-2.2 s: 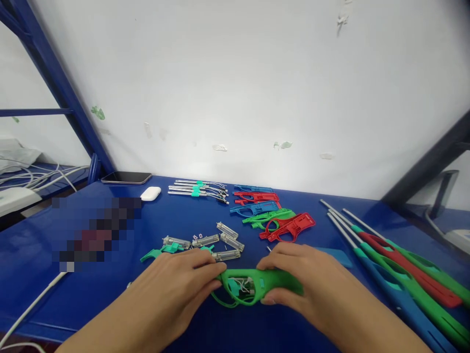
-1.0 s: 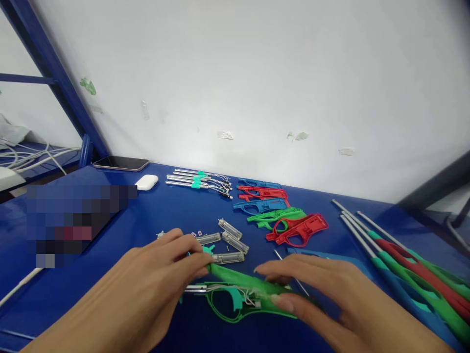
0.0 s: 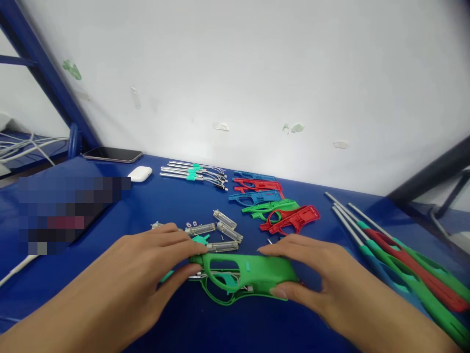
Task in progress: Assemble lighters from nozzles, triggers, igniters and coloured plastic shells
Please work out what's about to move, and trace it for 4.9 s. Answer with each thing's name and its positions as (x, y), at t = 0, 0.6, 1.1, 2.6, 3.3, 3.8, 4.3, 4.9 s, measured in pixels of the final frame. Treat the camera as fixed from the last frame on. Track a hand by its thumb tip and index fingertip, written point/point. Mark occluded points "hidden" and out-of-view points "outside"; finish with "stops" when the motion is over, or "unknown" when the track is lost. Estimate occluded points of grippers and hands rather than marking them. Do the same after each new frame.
green shell cover: (248, 269) (249, 270) (251, 250) (245, 283) (246, 283) (245, 289) (253, 276) (268, 263)
green lighter body with metal nozzle: (224, 287) (224, 287) (224, 287) (219, 291) (221, 291) (219, 296) (231, 283) (242, 266)
left hand: (204, 262)/(210, 257) (192, 248)/(205, 254) (197, 242)/(206, 238) (197, 281)/(212, 284) unknown
right hand: (275, 285)/(259, 262) (288, 246)/(278, 278) (291, 239)/(295, 282) (275, 296)/(257, 277) (280, 286)/(255, 268) (281, 299)/(260, 282) (258, 278)/(260, 278) (272, 263)/(273, 272)

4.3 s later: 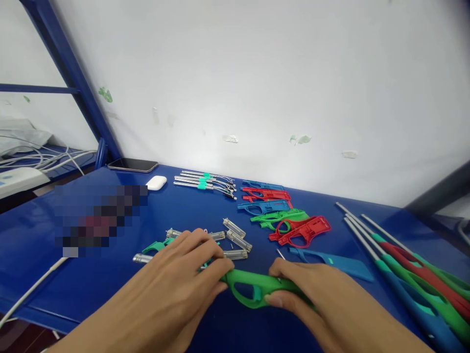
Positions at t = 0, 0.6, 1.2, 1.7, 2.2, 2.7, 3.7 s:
green shell cover: (263, 284) (278, 272) (282, 275) (277, 272) (272, 271) (268, 307) (259, 314)
green lighter body with metal nozzle: (242, 289) (253, 273) (252, 274) (247, 270) (243, 266) (242, 303) (230, 301)
left hand: (207, 282)/(236, 277) (212, 261)/(228, 265) (217, 261)/(237, 249) (207, 249)/(235, 252) (206, 253)/(239, 244) (212, 307)/(231, 311) (185, 238)/(194, 252)
right hand: (268, 287)/(270, 288) (282, 271)/(283, 281) unknown

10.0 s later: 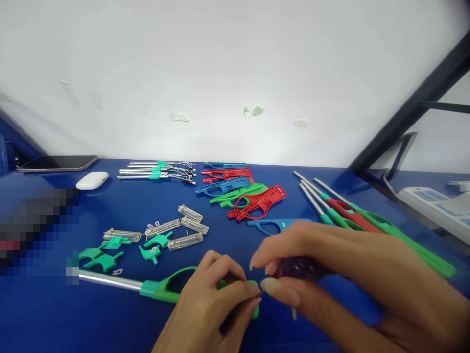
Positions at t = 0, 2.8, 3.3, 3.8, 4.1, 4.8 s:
green shell cover: (202, 286) (188, 296) (187, 290) (180, 291) stops
green lighter body with metal nozzle: (173, 289) (144, 313) (148, 297) (140, 306) (136, 308) (137, 309)
screwdriver with clear purple handle: (294, 270) hidden (246, 269) (221, 273) (251, 265) hidden
left hand: (246, 283)/(259, 307) (240, 296)/(243, 282) (224, 281)/(235, 290) (215, 281)/(233, 288) (219, 296)/(235, 283) (221, 296)/(234, 277)

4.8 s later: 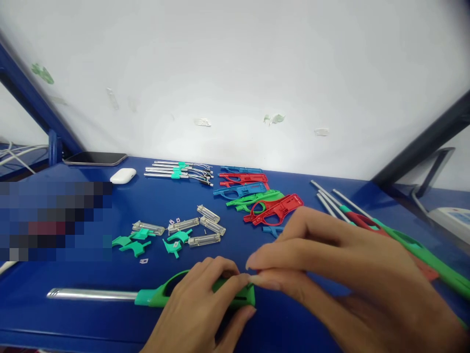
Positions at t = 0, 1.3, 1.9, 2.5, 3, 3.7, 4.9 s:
screwdriver with clear purple handle: hidden (261, 274) (265, 270) (265, 268) (277, 266) (276, 251) (260, 279)
right hand: (268, 271)/(250, 282) (265, 273)/(247, 288) (282, 265)/(247, 257) (275, 263)/(249, 262) (246, 267)/(259, 284) (258, 238)/(270, 258) (253, 287)/(237, 265)

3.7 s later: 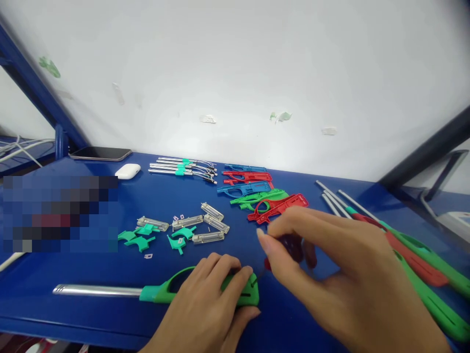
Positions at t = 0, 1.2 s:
screwdriver with clear purple handle: (285, 251) (270, 279)
right hand: (266, 237)/(279, 258) (264, 287)/(245, 263)

